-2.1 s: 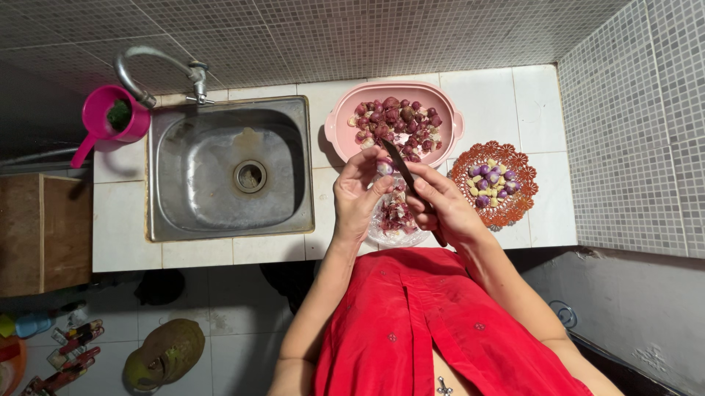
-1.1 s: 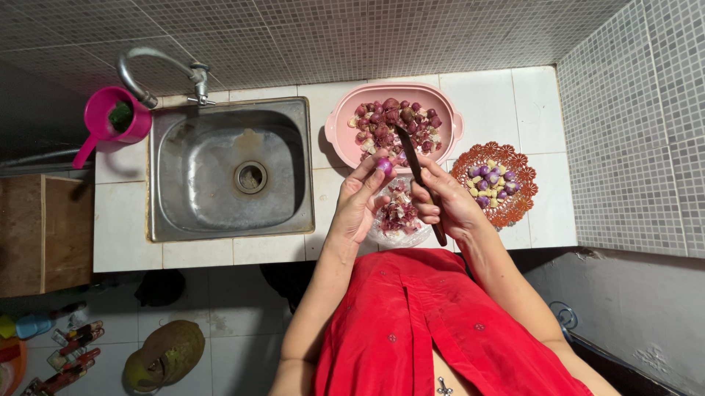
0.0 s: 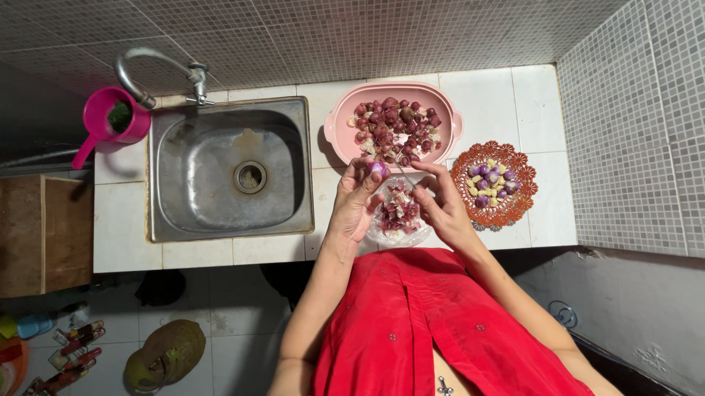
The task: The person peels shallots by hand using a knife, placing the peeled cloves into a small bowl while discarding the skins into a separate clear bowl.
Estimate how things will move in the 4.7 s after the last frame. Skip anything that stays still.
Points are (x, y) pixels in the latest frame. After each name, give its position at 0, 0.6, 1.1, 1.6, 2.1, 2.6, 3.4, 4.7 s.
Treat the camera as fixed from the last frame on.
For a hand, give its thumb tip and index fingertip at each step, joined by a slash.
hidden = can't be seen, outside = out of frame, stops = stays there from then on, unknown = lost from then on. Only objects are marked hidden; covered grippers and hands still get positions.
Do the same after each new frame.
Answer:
dark kitchen knife: (413, 183) (403, 186) (406, 185) (409, 185) (420, 180) (417, 202) (402, 186) (416, 186)
left hand: (378, 176)/(369, 161) (382, 181)/(371, 168) (384, 177)/(379, 163) (382, 177)/(379, 162) (378, 174)/(384, 158) (378, 172)/(380, 152) (390, 182)/(381, 162) (386, 174)/(392, 154)
right hand: (419, 192)/(418, 167) (407, 193)/(394, 171) (412, 193)/(399, 168) (413, 187)/(397, 171) (425, 176)/(412, 159) (412, 201)/(403, 192) (406, 193)/(400, 165) (424, 176)/(409, 163)

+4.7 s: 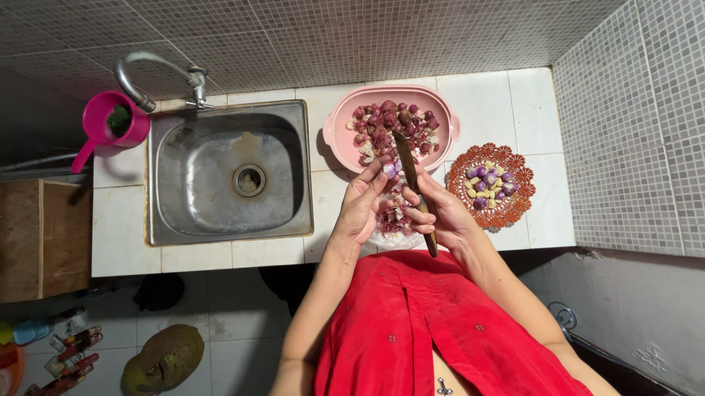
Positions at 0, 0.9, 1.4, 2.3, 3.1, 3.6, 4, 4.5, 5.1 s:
dark kitchen knife: (414, 187) (419, 207) (401, 188) (410, 185) (409, 189) (406, 188) (411, 183) (415, 184) (412, 204)
purple shallot: (389, 169) (378, 167) (384, 171) (385, 173) (384, 173) (384, 176) (387, 174) (375, 167) (372, 165)
left hand: (385, 175)/(391, 156) (379, 175)/(379, 155) (385, 181)/(381, 159) (389, 178)/(385, 156) (387, 182)/(384, 157) (388, 183)/(386, 159) (388, 182)/(386, 158) (373, 174)/(372, 155) (369, 172)/(367, 156)
right hand: (422, 177)/(408, 165) (410, 210)/(406, 203) (403, 194)/(398, 166) (415, 185)/(400, 172) (413, 190)/(399, 168) (408, 189)/(398, 172) (415, 182)/(403, 166) (419, 186)/(408, 169) (413, 202)/(403, 193)

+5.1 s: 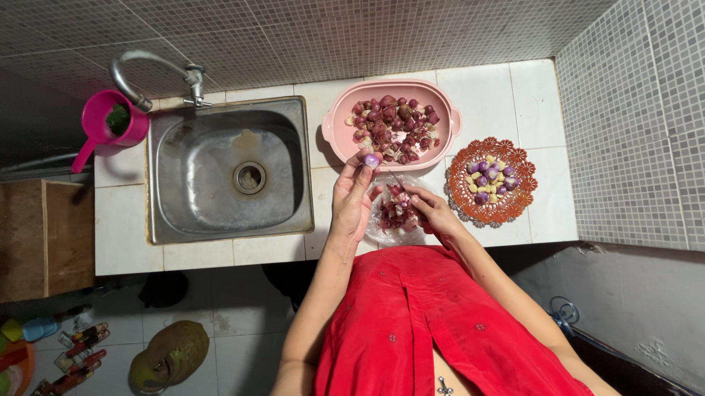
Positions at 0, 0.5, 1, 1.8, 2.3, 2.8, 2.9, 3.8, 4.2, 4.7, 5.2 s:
dark kitchen knife: (412, 200) (411, 207) (410, 206) (410, 168) (412, 164) (425, 172) (432, 171) (523, 201) (544, 195) (510, 208) (509, 191)
purple shallot: (371, 162) (366, 160) (363, 161) (380, 169) (388, 173) (400, 175) (407, 173) (502, 189) (531, 175) (510, 182) (504, 179)
left hand: (368, 170)/(366, 153) (361, 169)/(362, 152) (358, 168)/(359, 154) (367, 170)/(383, 168) (382, 173)/(385, 167) (391, 177)/(394, 167) (392, 174)/(397, 166) (469, 186)/(469, 188) (461, 183)/(463, 184) (452, 180)/(456, 181) (442, 180)/(447, 180)
right hand: (413, 199)/(403, 189) (408, 206)/(399, 194) (409, 206)/(396, 195) (384, 180)/(387, 157) (390, 184)/(399, 166) (408, 178)/(403, 169) (416, 175)/(411, 169) (511, 196)/(508, 189) (539, 182)/(535, 177) (508, 183)/(513, 185) (498, 184)/(507, 185)

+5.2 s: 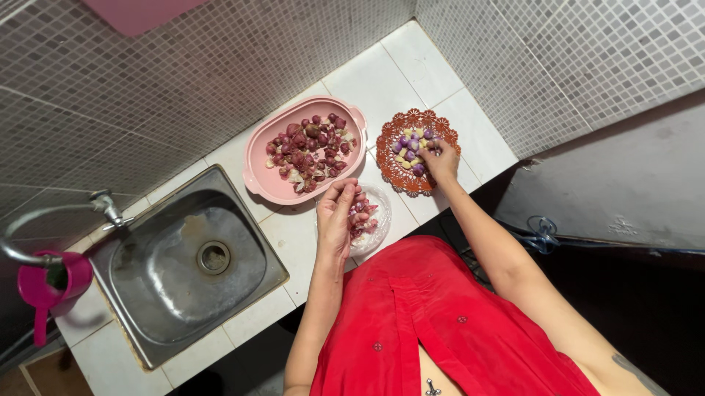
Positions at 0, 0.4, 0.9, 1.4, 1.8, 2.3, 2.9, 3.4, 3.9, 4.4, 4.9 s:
dark kitchen knife: (433, 152) (378, 170) (312, 222) (274, 176) (266, 175) (274, 180) (274, 179) (279, 175) (284, 151) (299, 167) (313, 166)
white garlic cluster: (295, 177) (295, 177) (295, 177) (295, 177) hidden hidden hidden hidden (287, 153) (305, 168) (304, 171)
left hand: (350, 186)/(356, 182) (322, 193)/(327, 187) (276, 227)/(280, 221) (246, 244)/(250, 237) (233, 250)/(239, 243) (234, 245)/(239, 238) (234, 243)/(240, 237) (240, 234)/(246, 227) (253, 211)/(257, 205) (278, 187)/(279, 174) (275, 191)/(279, 179)
right hand: (420, 151)/(428, 148) (367, 177)/(370, 160) (302, 238)/(296, 226) (262, 184)/(254, 176) (267, 179)/(264, 179) (274, 187)/(266, 180) (278, 187)/(269, 175) (275, 181)/(269, 172) (269, 163)/(263, 158) (281, 181)/(273, 166) (297, 176)/(295, 175)

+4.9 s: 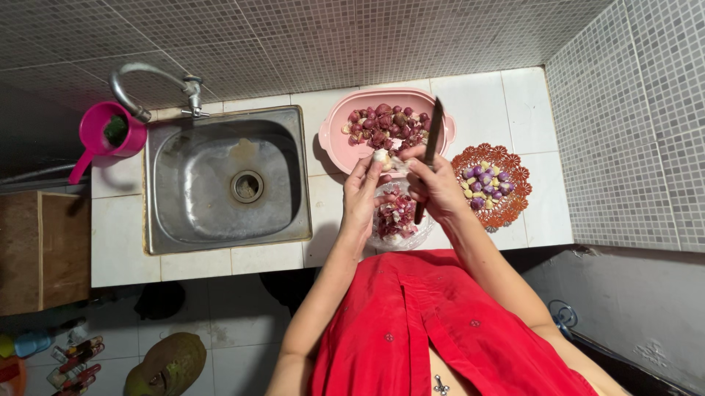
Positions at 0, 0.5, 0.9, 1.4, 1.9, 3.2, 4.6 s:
dark kitchen knife: (428, 161) (434, 193) (419, 204) (434, 171) (433, 175) (461, 173) (460, 166)
white garlic cluster: (382, 158) (382, 162) (383, 162) (391, 163) (395, 172) (378, 153) (380, 144)
left hand: (377, 164)/(382, 156) (373, 165)/(381, 157) (371, 167)/(381, 164) (387, 172)/(393, 160) (397, 180)/(390, 160) (373, 153)/(376, 145) (386, 147)/(384, 135)
right hand: (409, 162)/(406, 159) (412, 194)/(414, 189) (411, 209)/(414, 203) (405, 177)/(404, 163) (402, 183)/(405, 170) (441, 173)/(433, 170) (435, 170)/(430, 161)

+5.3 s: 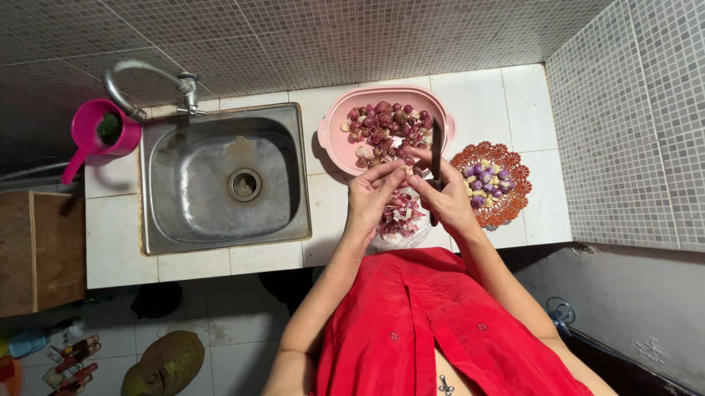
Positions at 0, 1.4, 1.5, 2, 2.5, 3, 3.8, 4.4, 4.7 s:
dark kitchen knife: (435, 172) (405, 182) (405, 182) (409, 180) (412, 179) (423, 184) (431, 173) (418, 208) (422, 215)
single garlic clove: (408, 171) (388, 177) (389, 178) (398, 177) (405, 177) (402, 175) (396, 171) (377, 165) (374, 167)
left hand: (399, 173)/(402, 162) (388, 175)/(390, 165) (389, 174)/(390, 165) (398, 176)/(397, 169) (401, 178)/(402, 170) (394, 171)/(403, 160) (390, 174)/(403, 161) (366, 169)/(378, 158) (363, 171)/(375, 161)
right hand: (410, 181)/(411, 153) (405, 189)/(401, 164) (405, 189)/(401, 164) (410, 187)/(409, 169) (413, 182)/(414, 174) (432, 174)/(421, 176) (441, 162)/(431, 166) (413, 205)/(404, 200) (408, 218)/(407, 216)

